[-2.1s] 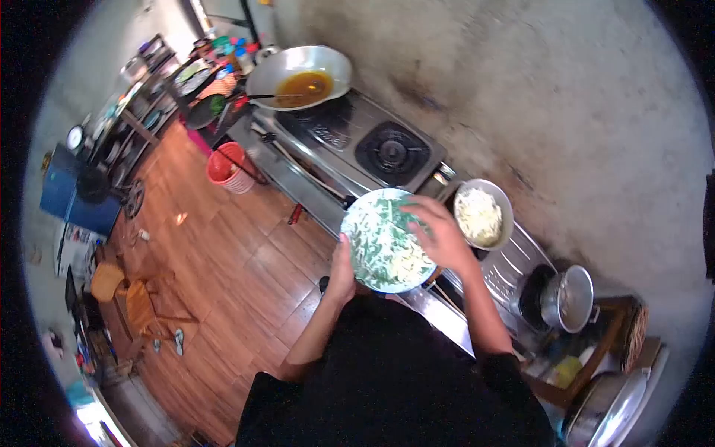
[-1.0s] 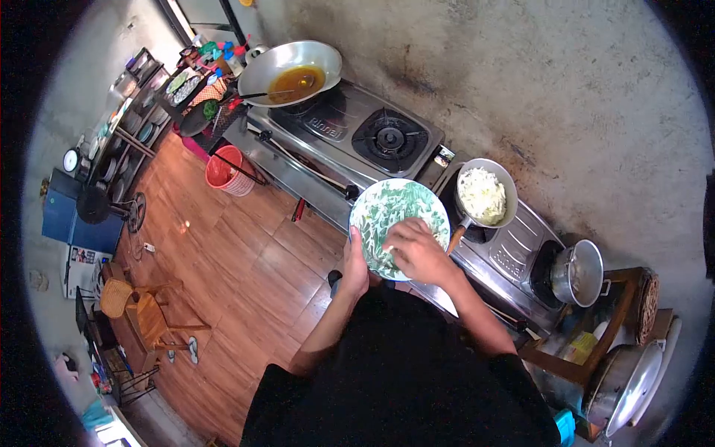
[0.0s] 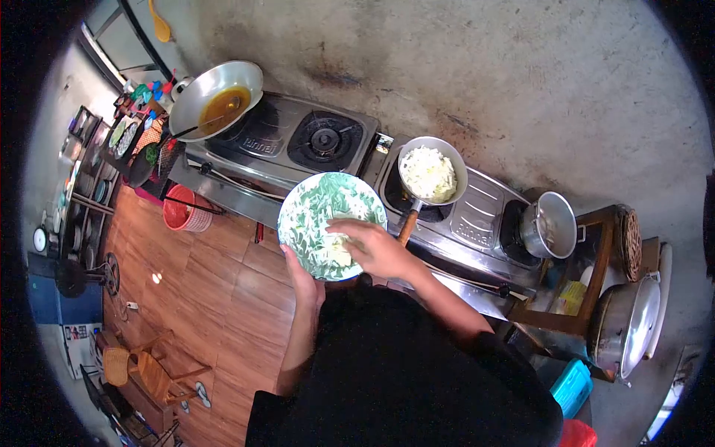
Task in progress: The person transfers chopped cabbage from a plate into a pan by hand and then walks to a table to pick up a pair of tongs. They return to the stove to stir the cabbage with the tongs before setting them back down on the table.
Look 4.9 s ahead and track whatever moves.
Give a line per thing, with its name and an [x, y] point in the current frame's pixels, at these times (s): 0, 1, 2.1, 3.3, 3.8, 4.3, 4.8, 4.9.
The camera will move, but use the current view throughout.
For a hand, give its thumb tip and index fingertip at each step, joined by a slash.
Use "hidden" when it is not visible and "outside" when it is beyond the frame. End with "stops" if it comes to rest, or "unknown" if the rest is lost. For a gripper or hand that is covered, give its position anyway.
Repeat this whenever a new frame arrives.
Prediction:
green and white marbled plate: [332, 226] [345, 231] [345, 233] [350, 235] [354, 235] [358, 224] [368, 199] [362, 201]
chopped cabbage: [338, 248] [358, 241] [355, 251] [361, 257] [354, 256] [375, 224] [447, 153] [445, 156]
left hand: [282, 245]/[303, 226] [294, 245]/[315, 229] [294, 248]/[312, 231] [300, 246]/[319, 232] [301, 245]/[320, 230] [311, 236]/[325, 223] [324, 206]/[336, 198] [319, 210]/[328, 202]
right hand: [350, 245]/[332, 228] [366, 227]/[361, 221] [426, 176]/[418, 163] [375, 252]/[363, 244] [351, 264]/[349, 233] [376, 229]/[370, 215] [437, 151]/[443, 141] [438, 156]/[440, 150]

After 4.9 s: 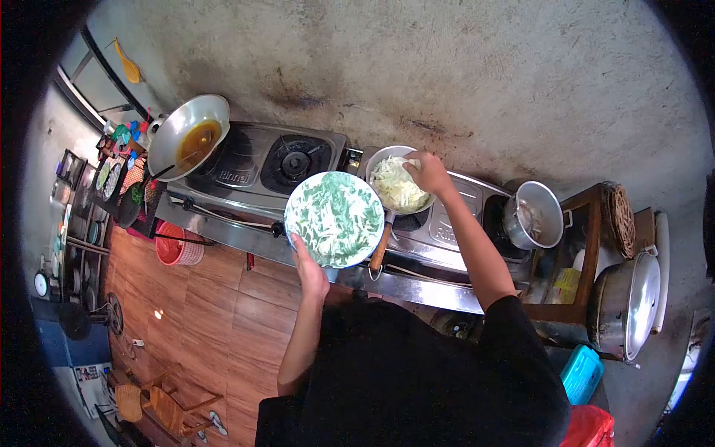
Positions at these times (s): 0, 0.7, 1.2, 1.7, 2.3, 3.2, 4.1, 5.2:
green and white marbled plate: [334, 220] [324, 231] [328, 241] [332, 244] [322, 244] [331, 231] [304, 234] [312, 235]
chopped cabbage: [410, 164] [397, 182] stops
left hand: [292, 235]/[302, 225] [281, 246]/[294, 234] [282, 258]/[294, 244] [287, 259]/[297, 246] [282, 258]/[293, 246] [283, 244]/[300, 233] [262, 257]/[275, 245] [261, 252]/[274, 242]
right hand: [405, 164]/[407, 157] [414, 164]/[408, 154] [325, 271]/[325, 240] [334, 277]/[327, 269] [342, 256]/[329, 247] [337, 269]/[343, 266] [411, 200]/[399, 193] [413, 184]/[415, 185]

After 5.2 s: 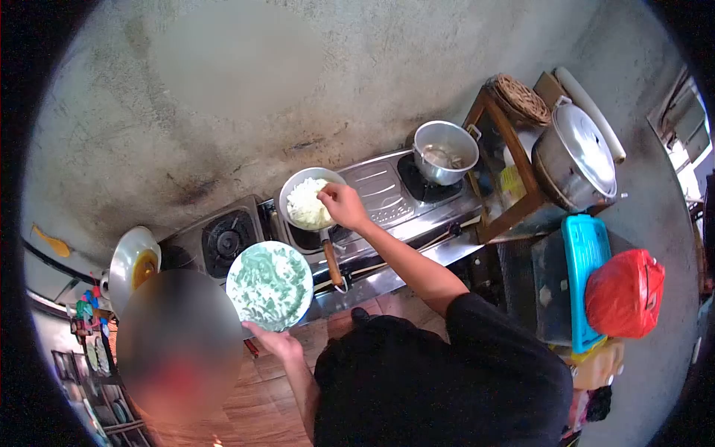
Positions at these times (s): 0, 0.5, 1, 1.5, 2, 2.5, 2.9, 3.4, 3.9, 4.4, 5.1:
green and white marbled plate: [269, 286] [298, 285] [322, 290] [402, 317] [455, 323] stops
left hand: [242, 325]/[249, 313] [249, 310]/[262, 301] [265, 292]/[276, 280] [328, 299]/[335, 300] [248, 265]/[254, 279] [232, 293]/[240, 277] [196, 281]/[198, 266] [194, 270]/[198, 267] [196, 263]/[200, 262] [165, 293]/[163, 292] outside
right hand: [318, 195]/[322, 196] [326, 315]/[327, 297] [318, 328]/[334, 322] [381, 338]/[394, 340] [430, 346]/[425, 357] [301, 283]/[309, 271] [244, 270]/[244, 260] [218, 208]/[223, 205] [186, 167]/[187, 166] [163, 258]/[161, 239] [173, 429]/[183, 440]

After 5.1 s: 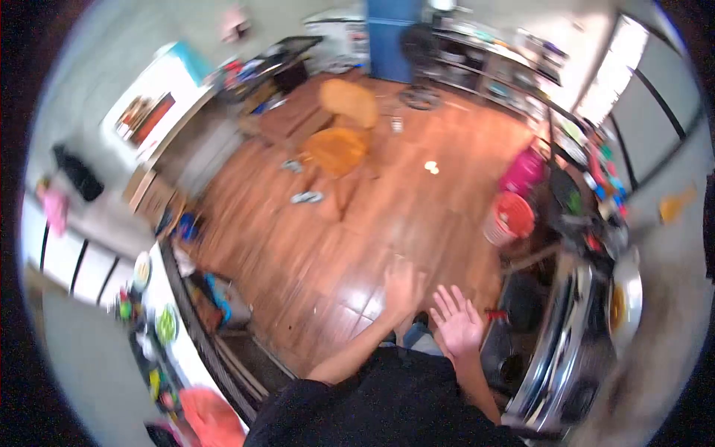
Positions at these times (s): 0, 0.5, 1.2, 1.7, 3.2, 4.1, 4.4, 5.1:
red-handled metal tongs: hidden [146, 142] [146, 142] [146, 142] [154, 119] [203, 90] [193, 85] [176, 92]
crumpled white wrapper: hidden [277, 101] [277, 101] [277, 101] [277, 101] [243, 75] [231, 66] [206, 81]
left hand: [421, 275]/[411, 263] [348, 241]/[343, 236] [216, 225]/[218, 227] [190, 174]/[192, 176] [163, 121]/[161, 123] [209, 90]/[208, 91] [200, 86]/[200, 88] [183, 95]/[182, 96]
right hand: [469, 301]/[450, 288] [380, 219]/[353, 224] [246, 184]/[243, 193] [227, 148]/[228, 152] [234, 99]/[235, 100] [272, 104]/[277, 103] [232, 64]/[234, 62] [205, 79]/[205, 78]

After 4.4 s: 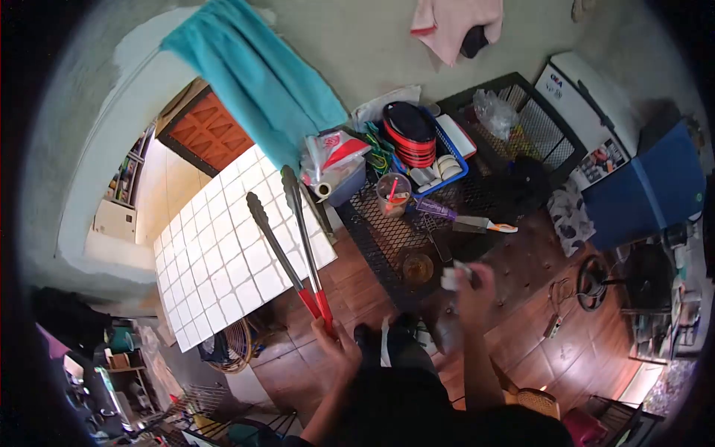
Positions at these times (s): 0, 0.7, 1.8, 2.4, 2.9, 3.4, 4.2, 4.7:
red-handled metal tongs: [295, 255] [226, 227] [198, 272] [209, 429] outside outside outside outside
crumpled white wrapper: [455, 276] [325, 159] hidden hidden hidden hidden hidden hidden
left hand: [334, 321]/[330, 317] [259, 288]/[255, 285] [242, 317]/[238, 316] [253, 444]/[250, 442] outside outside outside outside
right hand: [460, 270]/[470, 263] [324, 159]/[324, 155] [280, 160]/[283, 165] [235, 436]/[240, 437] outside outside outside outside

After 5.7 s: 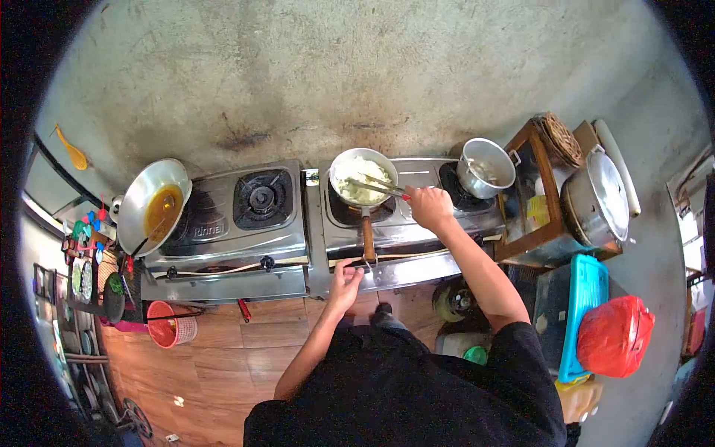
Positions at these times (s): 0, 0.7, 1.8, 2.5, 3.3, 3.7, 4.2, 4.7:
red-handled metal tongs: [380, 187] [397, 184] [407, 179] [396, 171] [396, 170] [400, 159] [400, 157] [391, 160]
left hand: [361, 270]/[351, 261] [373, 244]/[379, 249] stops
right hand: [411, 201]/[414, 197] [424, 191]/[425, 185] [439, 178]/[430, 166] [430, 173]/[432, 172] [433, 169]/[433, 165] [431, 163]/[434, 158] [438, 156]/[436, 154] [430, 160]/[428, 158]

